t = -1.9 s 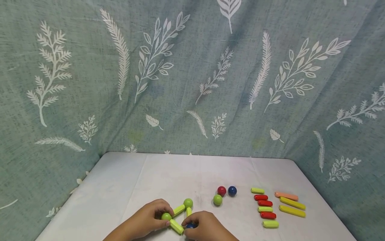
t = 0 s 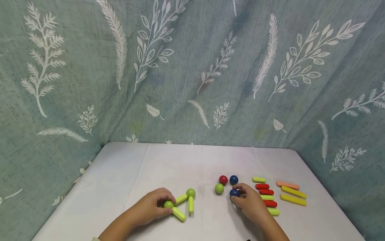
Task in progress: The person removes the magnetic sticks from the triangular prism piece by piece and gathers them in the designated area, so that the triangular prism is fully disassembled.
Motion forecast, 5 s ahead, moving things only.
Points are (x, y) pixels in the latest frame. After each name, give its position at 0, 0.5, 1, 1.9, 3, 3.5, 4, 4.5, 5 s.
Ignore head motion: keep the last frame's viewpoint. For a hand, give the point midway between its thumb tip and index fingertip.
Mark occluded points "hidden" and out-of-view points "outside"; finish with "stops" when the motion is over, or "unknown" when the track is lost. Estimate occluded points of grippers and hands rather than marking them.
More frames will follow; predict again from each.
short lime magnetic stick: (191, 205) (191, 205) (191, 205) (191, 206) (191, 198) (190, 197) (190, 197) (190, 197) (191, 200)
right hand: (224, 193) (225, 190) (227, 188) (179, 211) (177, 217) (177, 217) (177, 214) (176, 212) (176, 216)

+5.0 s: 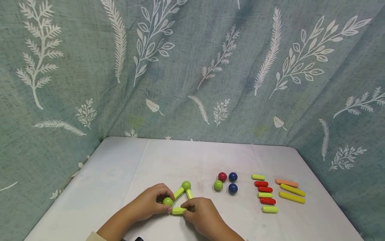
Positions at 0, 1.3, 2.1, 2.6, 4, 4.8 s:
short lime magnetic stick: (179, 211) (216, 204) (243, 205) (263, 209) (271, 215) (271, 215)
right hand: (175, 212) (212, 203) (238, 205) (257, 210) (268, 216) (233, 211)

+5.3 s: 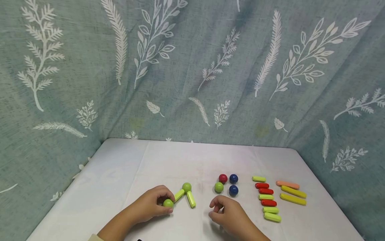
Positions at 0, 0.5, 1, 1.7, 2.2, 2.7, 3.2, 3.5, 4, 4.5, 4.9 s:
short lime magnetic stick: (191, 199) (191, 199) (190, 199) (194, 195) (193, 199) (195, 199) (207, 198) (219, 199) (247, 206) (266, 213) (278, 220)
right hand: (202, 211) (187, 203) (183, 202) (189, 196) (188, 200) (190, 200) (201, 199) (213, 200) (241, 207) (260, 215) (275, 223)

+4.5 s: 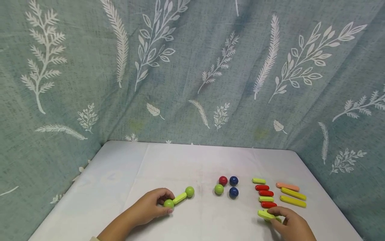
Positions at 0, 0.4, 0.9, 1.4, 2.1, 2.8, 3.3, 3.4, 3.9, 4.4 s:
green magnetic ball: (189, 191) (190, 192) (190, 192) (190, 192) (192, 194) (192, 194) (192, 194) (192, 194) (193, 198) (193, 198)
short lime magnetic stick: (266, 215) (279, 222) (277, 227) stops
right hand: (260, 217) (275, 225) (273, 230) (273, 229) (248, 213) (202, 201) (190, 198) (189, 198) (185, 199) (183, 197)

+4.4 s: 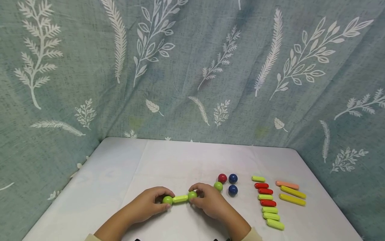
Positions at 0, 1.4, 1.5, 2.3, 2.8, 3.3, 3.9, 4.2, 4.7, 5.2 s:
green magnetic ball: (192, 196) (194, 198) (195, 198) (215, 204) (235, 207) (239, 207) (235, 204) stops
right hand: (182, 195) (182, 198) (183, 198) (203, 202) (225, 207) (229, 207) (228, 204) (229, 203) (229, 204) (213, 198)

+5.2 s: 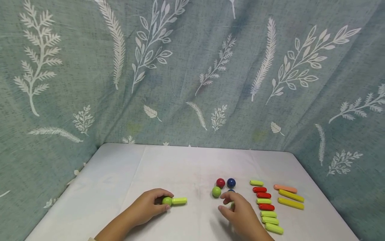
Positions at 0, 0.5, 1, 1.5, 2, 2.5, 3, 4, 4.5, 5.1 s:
short lime magnetic stick: (179, 201) (179, 201) (179, 201) (179, 202) (180, 205) (191, 193) (222, 177) (257, 176) stops
right hand: (211, 202) (188, 201) (176, 199) (174, 203) (175, 204) (186, 193) (217, 177) (253, 176) (253, 176) (200, 174)

